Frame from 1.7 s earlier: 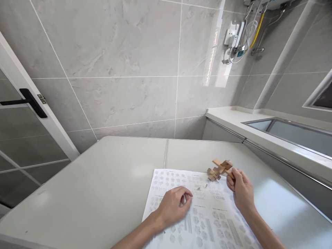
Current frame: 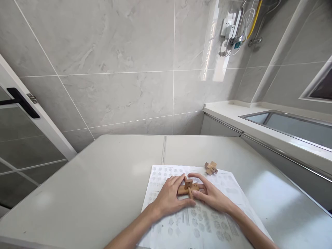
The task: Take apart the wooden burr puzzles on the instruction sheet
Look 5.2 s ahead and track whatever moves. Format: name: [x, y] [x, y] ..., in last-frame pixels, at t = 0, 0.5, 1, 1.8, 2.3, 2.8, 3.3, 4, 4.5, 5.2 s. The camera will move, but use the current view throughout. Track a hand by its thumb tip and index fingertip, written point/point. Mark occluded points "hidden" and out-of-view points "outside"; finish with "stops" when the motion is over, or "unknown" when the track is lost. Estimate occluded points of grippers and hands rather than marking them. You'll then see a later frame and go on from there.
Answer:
dark wooden flat-slat burr puzzle: [189, 188] [191, 193] [191, 191] [185, 183] [186, 189] [185, 190] [186, 191] stops
left hand: [197, 206]/[189, 176] [197, 203]/[192, 183] [189, 190]/[190, 193] [182, 175]/[176, 180] [187, 179]/[180, 187] [184, 175]/[178, 185] [185, 176]/[181, 185] [185, 174]/[182, 185] [177, 169]/[176, 178] [181, 181]/[179, 179]
right hand: [192, 190]/[188, 176] [194, 200]/[188, 175] [190, 207]/[187, 175] [191, 203]/[186, 182] [194, 187]/[191, 188] [195, 191]/[194, 194] [196, 196]/[197, 197] [190, 192]/[192, 187] [194, 191]/[195, 188] [197, 183]/[195, 181]

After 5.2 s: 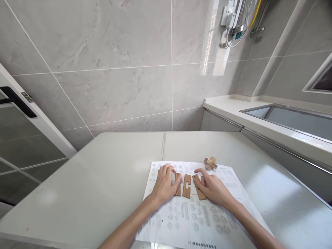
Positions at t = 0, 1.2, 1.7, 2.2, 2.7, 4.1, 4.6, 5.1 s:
dark wooden flat-slat burr puzzle: [187, 186] [163, 168] [159, 168] stops
light wooden block burr puzzle: [211, 163] [211, 163] [211, 163] [211, 163] [211, 163] [186, 187] [184, 182] [190, 184]
left hand: [180, 177]/[177, 175] [169, 171]/[165, 160] [190, 195]/[191, 194] [187, 194]/[189, 194] [185, 194]/[188, 194] [192, 200]/[186, 184] [191, 186]/[183, 185] [193, 186]/[188, 190]
right hand: [195, 179]/[194, 176] [193, 183]/[189, 179] [192, 181]/[192, 187] [200, 167]/[203, 168] [209, 161]/[211, 163] [189, 193]/[193, 200] [189, 183]/[190, 184] [190, 194]/[184, 179]

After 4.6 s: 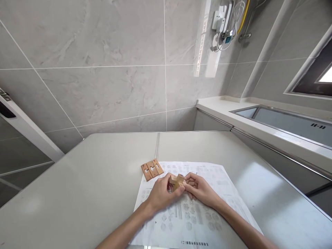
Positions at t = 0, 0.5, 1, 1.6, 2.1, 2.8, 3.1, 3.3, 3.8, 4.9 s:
light wooden block burr puzzle: [177, 183] [182, 185] [182, 184] [184, 180] [181, 177] [179, 181] [184, 181] [184, 182] [180, 182] [165, 183]
left hand: [184, 186]/[176, 186] [186, 186]/[182, 190] [185, 184]/[180, 190] [177, 173]/[173, 187] [174, 171]/[173, 185] [187, 193]/[181, 179] [185, 198]/[180, 180] [184, 198]/[180, 183] [183, 198]/[178, 172] [167, 182]/[169, 175]
right hand: [182, 184]/[184, 184] [184, 195]/[177, 179] [182, 193]/[179, 178] [184, 188]/[182, 173] [184, 184]/[183, 169] [187, 176]/[184, 180] [193, 167]/[194, 179] [189, 170]/[196, 181] [186, 175]/[181, 173] [186, 176]/[185, 177]

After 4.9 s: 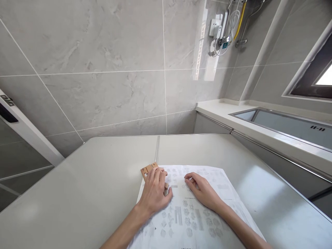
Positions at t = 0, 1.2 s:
light wooden block burr puzzle: [165, 187] [158, 190]
left hand: [168, 186]/[170, 179] [186, 213]/[188, 214]

